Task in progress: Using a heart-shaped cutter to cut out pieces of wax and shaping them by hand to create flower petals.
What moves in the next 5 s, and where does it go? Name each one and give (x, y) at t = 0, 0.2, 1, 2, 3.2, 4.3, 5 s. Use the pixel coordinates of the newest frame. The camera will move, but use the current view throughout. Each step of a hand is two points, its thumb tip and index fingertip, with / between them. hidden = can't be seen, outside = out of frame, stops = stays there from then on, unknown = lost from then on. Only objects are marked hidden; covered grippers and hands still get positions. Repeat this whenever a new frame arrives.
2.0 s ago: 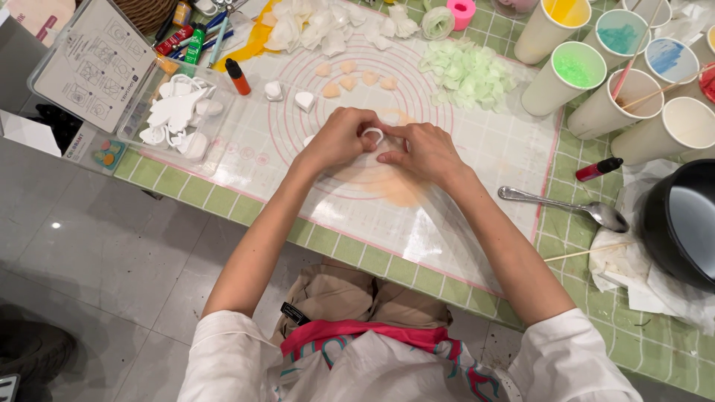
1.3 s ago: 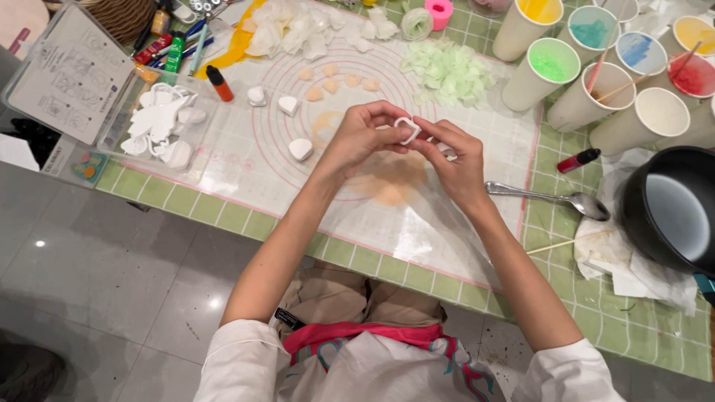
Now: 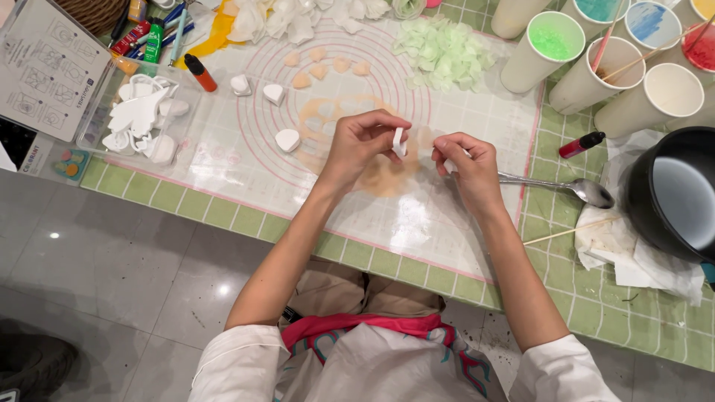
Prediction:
white heart-shaped outline cutter: (400, 142) (402, 157) (408, 213) stops
white petal mold half: (458, 157) (464, 157) (430, 152) (425, 150) (427, 155) (441, 156) (434, 160)
white petal mold half: (287, 140) (287, 140) (287, 140) (287, 140) (419, 150) (440, 150) (429, 156)
peach wax petal: (425, 138) (436, 126) (429, 150) (424, 149) hidden hidden hidden
left hand: (399, 136)/(407, 128) (402, 194)/(416, 189) (421, 147)/(417, 147) (420, 144)/(409, 140) (417, 168)/(426, 138) (443, 156)/(446, 139) (428, 150)/(438, 148)
right hand: (442, 142)/(433, 146) (447, 137)/(441, 138) (448, 143)/(428, 133) (438, 147)/(424, 132) (446, 145)/(426, 151) (443, 158)/(441, 140) (430, 162)/(435, 142)

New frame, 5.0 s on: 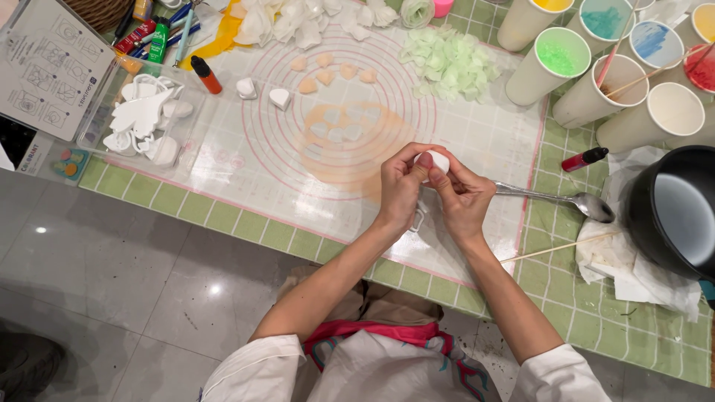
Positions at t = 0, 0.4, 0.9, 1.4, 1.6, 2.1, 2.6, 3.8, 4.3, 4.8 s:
white petal mold half: (437, 165) (446, 151) (444, 153) (447, 156) (447, 158) (450, 158) (453, 183) (460, 173) (461, 173) (472, 169)
white petal mold half: (432, 161) (442, 147) (435, 149) (397, 139) (401, 157) (389, 144) (391, 146) hidden hidden hidden
peach wax petal: hidden hidden hidden (447, 155) (446, 155) (430, 142) (424, 150) (367, 71) (359, 61) (352, 52)
left hand: (431, 155)/(441, 153) (437, 139)/(449, 132) (440, 153)/(440, 129) (423, 151)/(427, 129) (439, 160)/(435, 143) (423, 143)/(416, 141) (420, 150)/(406, 150) (362, 73)/(354, 77) (354, 38)/(343, 32) (328, 157)/(317, 130)
right hand: (433, 167)/(438, 147) (447, 155)/(446, 131) (452, 156)/(443, 131) (467, 153)/(445, 144) (463, 155)/(445, 146) (472, 147)/(450, 137) (428, 167)/(431, 160) (434, 158)/(441, 144) (439, 158)/(440, 149) (453, 148)/(449, 145)

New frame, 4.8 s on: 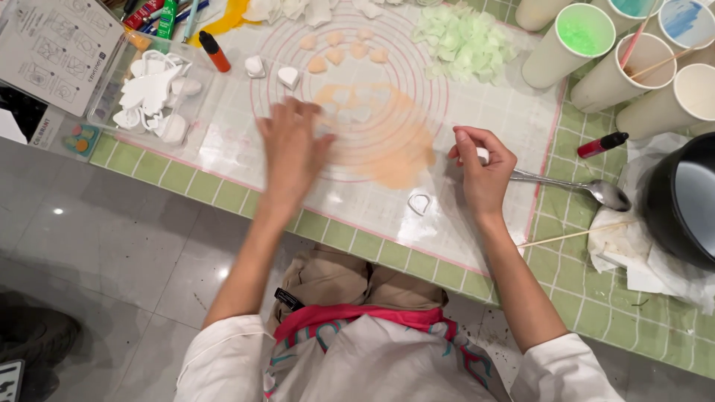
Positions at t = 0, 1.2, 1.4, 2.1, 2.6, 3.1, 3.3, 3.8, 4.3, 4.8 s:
white heart-shaped outline cutter: (419, 203) (380, 108) (379, 110) (384, 114) (378, 114) (377, 118) (381, 120) (381, 122) stops
white petal mold half: (480, 155) hidden hidden hidden hidden hidden hidden hidden (444, 157) (437, 163)
left hand: (332, 142)/(321, 113) (388, 125)/(384, 104) (388, 130)/(382, 105) (390, 128)/(379, 109) (380, 124)/(372, 108) (379, 128)/(376, 107) (376, 130)/(376, 114) (374, 136)/(382, 114) (374, 136)/(375, 134) (375, 134)/(374, 134)
right hand: (461, 133)/(457, 130) (395, 117)/(394, 101) (394, 121)/(393, 110) (394, 128)/(400, 127) (390, 133)/(398, 133) (393, 137)/(395, 115) (389, 153)/(404, 112) (392, 159)/(408, 118) (412, 164)/(422, 139) (408, 167)/(415, 146)

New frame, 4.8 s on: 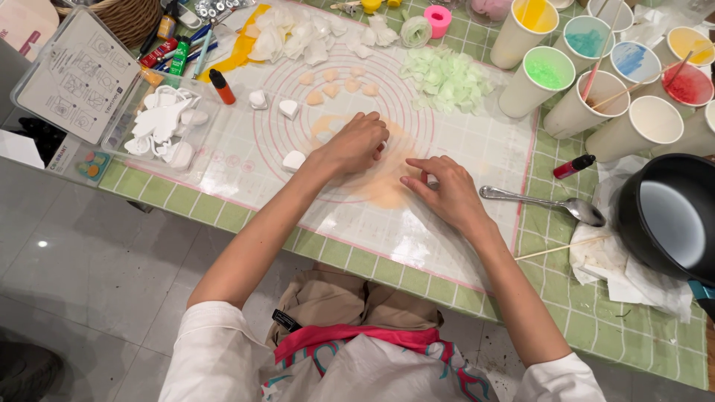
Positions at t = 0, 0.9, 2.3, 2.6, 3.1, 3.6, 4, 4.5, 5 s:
white heart-shaped outline cutter: (382, 145) (404, 141) hidden (403, 219) stops
white petal mold half: (431, 179) (442, 170) (463, 170) (455, 174) (429, 169) (427, 165) (426, 161) stops
white petal mold half: (294, 161) (294, 161) (294, 161) (294, 161) (294, 161) (294, 161) (294, 161) (294, 161) (356, 148)
peach wax petal: hidden (403, 143) (432, 150) (427, 152) (427, 169) (427, 163) (426, 160) stops
left hand: (372, 155)/(372, 155) (407, 143)/(418, 134) (397, 209)/(412, 192) (415, 155)/(413, 151) (425, 160)/(418, 161) (423, 155)/(417, 150) (424, 153)/(418, 142) (366, 147)/(365, 133) (369, 162)/(359, 133)
right hand: (404, 182)/(410, 164) (412, 169)/(421, 133) (443, 157)/(438, 162) (437, 160)/(431, 164) (439, 164)/(421, 151) (443, 158)/(421, 150) (436, 158)/(421, 147) stops

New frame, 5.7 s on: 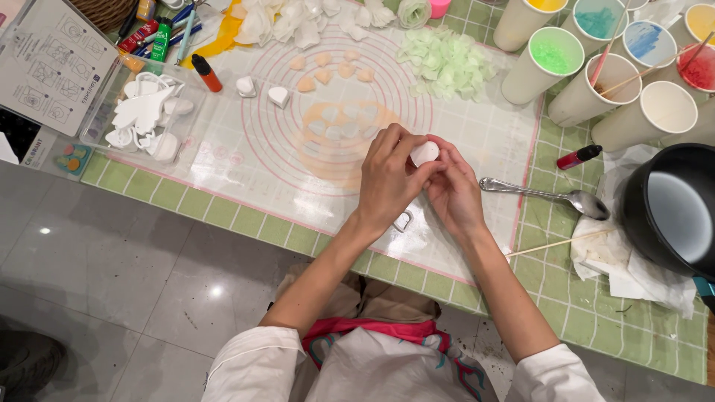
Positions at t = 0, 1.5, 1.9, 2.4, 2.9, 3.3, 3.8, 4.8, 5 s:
white petal mold half: (428, 156) (465, 157) (466, 157) (461, 147) (455, 151) (465, 143) (456, 152) (449, 184) (452, 180)
white petal mold half: (423, 153) (468, 151) (469, 151) (462, 142) (451, 149) (430, 193) stops
peach wax petal: hidden hidden hidden hidden hidden (463, 142) (454, 151) (421, 153) (422, 151)
left hand: (438, 165)/(426, 141) (461, 150)/(465, 146) (465, 148)/(466, 149) (461, 140)/(463, 137) (449, 134)/(453, 126) (436, 180)/(431, 179) (447, 157)/(448, 140) (416, 148)/(413, 149) (418, 145)/(414, 146)
right hand: (447, 151)/(426, 136) (471, 153)/(464, 144) (475, 153)/(465, 144) (471, 147)/(464, 132) (458, 154)/(453, 131) (485, 144)/(465, 125) (469, 152)/(453, 141) (427, 168)/(428, 159) (428, 163)/(436, 152)

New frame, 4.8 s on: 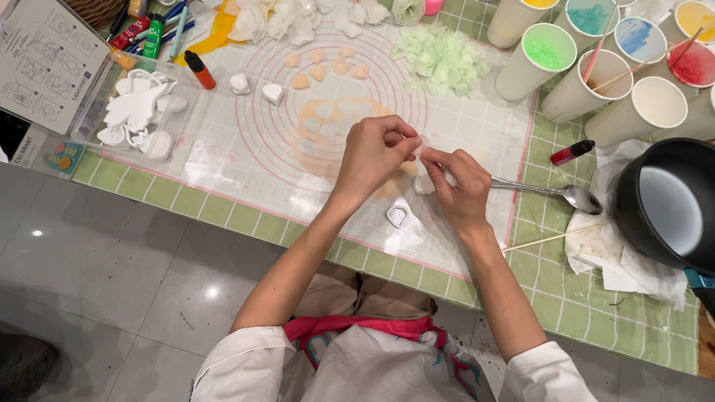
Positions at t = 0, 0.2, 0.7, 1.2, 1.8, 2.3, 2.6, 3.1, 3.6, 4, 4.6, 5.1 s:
white heart-shaped outline cutter: (397, 216) (397, 216) (397, 216) (397, 216) (397, 216) (401, 194) (390, 122) (388, 117) (387, 121) (392, 121) stops
white petal mold half: (449, 176) (452, 172) (450, 175) (477, 163) (466, 158) (458, 154) (454, 151) (427, 130) hidden hidden hidden hidden
peach wax petal: (421, 145) (422, 143) (422, 142) (382, 114) (340, 86) stops
left hand: (416, 140)/(413, 142) (418, 137)/(413, 139) (419, 137)/(415, 138) (345, 73)/(340, 73) (393, 144)/(394, 139) (400, 214)/(403, 191) (388, 137)/(391, 115) (388, 129)/(389, 111) (389, 135)/(386, 114) (392, 129)/(389, 112) (391, 127)/(389, 114) (394, 130)/(389, 122)
right hand: (427, 161)/(428, 152) (428, 155)/(436, 145) (428, 156)/(429, 148) (457, 140)/(450, 138) (482, 131)/(469, 134) (472, 137)/(461, 138) (432, 140)/(430, 132) (404, 128)/(403, 110) (409, 129)/(399, 127) (405, 133)/(410, 141) (400, 137)/(406, 138) (403, 140)/(403, 109)

